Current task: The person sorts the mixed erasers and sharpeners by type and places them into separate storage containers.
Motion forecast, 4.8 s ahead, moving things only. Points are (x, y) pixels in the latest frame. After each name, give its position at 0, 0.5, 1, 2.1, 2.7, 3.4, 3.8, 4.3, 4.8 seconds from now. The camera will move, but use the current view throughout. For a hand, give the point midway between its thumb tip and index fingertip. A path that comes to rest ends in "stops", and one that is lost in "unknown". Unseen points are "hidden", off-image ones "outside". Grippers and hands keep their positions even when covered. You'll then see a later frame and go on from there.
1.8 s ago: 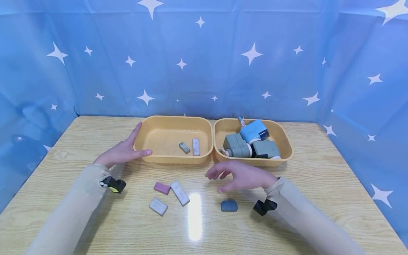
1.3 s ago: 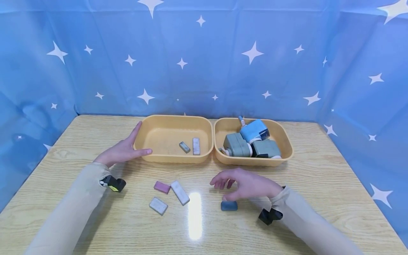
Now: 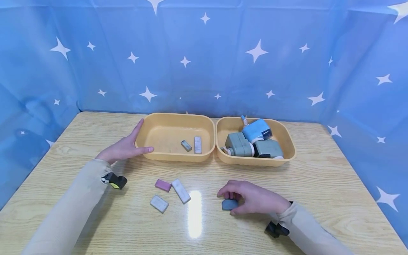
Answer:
dark blue rounded eraser: (230, 205) (230, 204) (228, 203) (218, 195) (208, 189) (190, 184) (183, 182) (180, 173) (186, 161)
right hand: (229, 206) (230, 207) (229, 206) (219, 198) (209, 192) (192, 187) (185, 185) (182, 177) (188, 165)

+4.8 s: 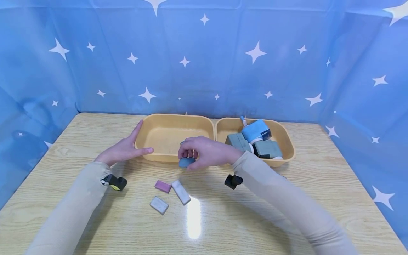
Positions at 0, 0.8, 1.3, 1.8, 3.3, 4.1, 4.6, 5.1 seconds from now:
dark blue rounded eraser: (187, 162) (187, 139) (185, 130) (177, 127) (165, 137) stops
right hand: (188, 165) (189, 141) (188, 132) (182, 129) (182, 139) (181, 150) (183, 160) (186, 167)

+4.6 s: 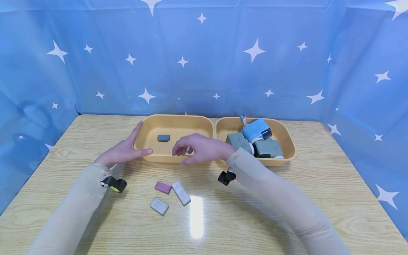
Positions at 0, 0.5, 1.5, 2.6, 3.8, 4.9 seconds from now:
long white eraser: (181, 193) (181, 193) (181, 193) (181, 193) (181, 191) (180, 183)
right hand: (182, 161) (185, 168) (186, 186) (184, 194) (184, 192) (183, 183)

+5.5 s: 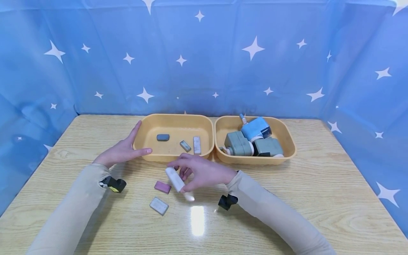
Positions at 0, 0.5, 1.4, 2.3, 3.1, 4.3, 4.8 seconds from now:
long white eraser: (175, 179) (173, 169) (174, 152) (174, 138) (176, 145) stops
right hand: (178, 179) (176, 169) (177, 154) (177, 140) (178, 131) (178, 158) (175, 166)

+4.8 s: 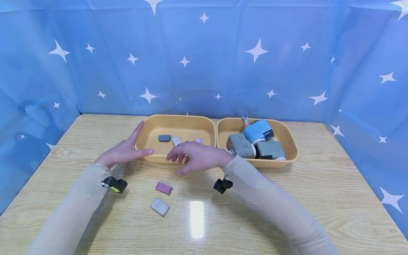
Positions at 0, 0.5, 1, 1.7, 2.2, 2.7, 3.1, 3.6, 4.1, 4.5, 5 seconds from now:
pink eraser: (164, 188) (164, 188) (164, 188) (164, 188) (163, 188) (163, 190) (165, 190) (168, 188) (169, 185) (168, 185) (169, 180)
right hand: (177, 167) (177, 175) (176, 182) (169, 189) (166, 192) (166, 193) (168, 193) (171, 191) (172, 188) (171, 187) (171, 183)

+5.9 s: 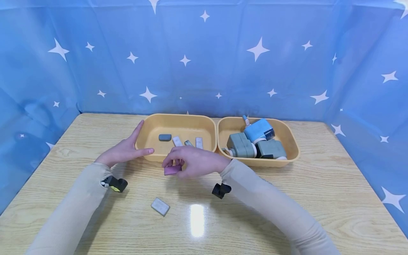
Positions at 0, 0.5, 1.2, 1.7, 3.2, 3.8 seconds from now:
pink eraser: (173, 170) (176, 164) (183, 148) (184, 133) hidden hidden
right hand: (173, 173) (176, 167) (185, 150) (187, 135) (180, 130) (179, 141)

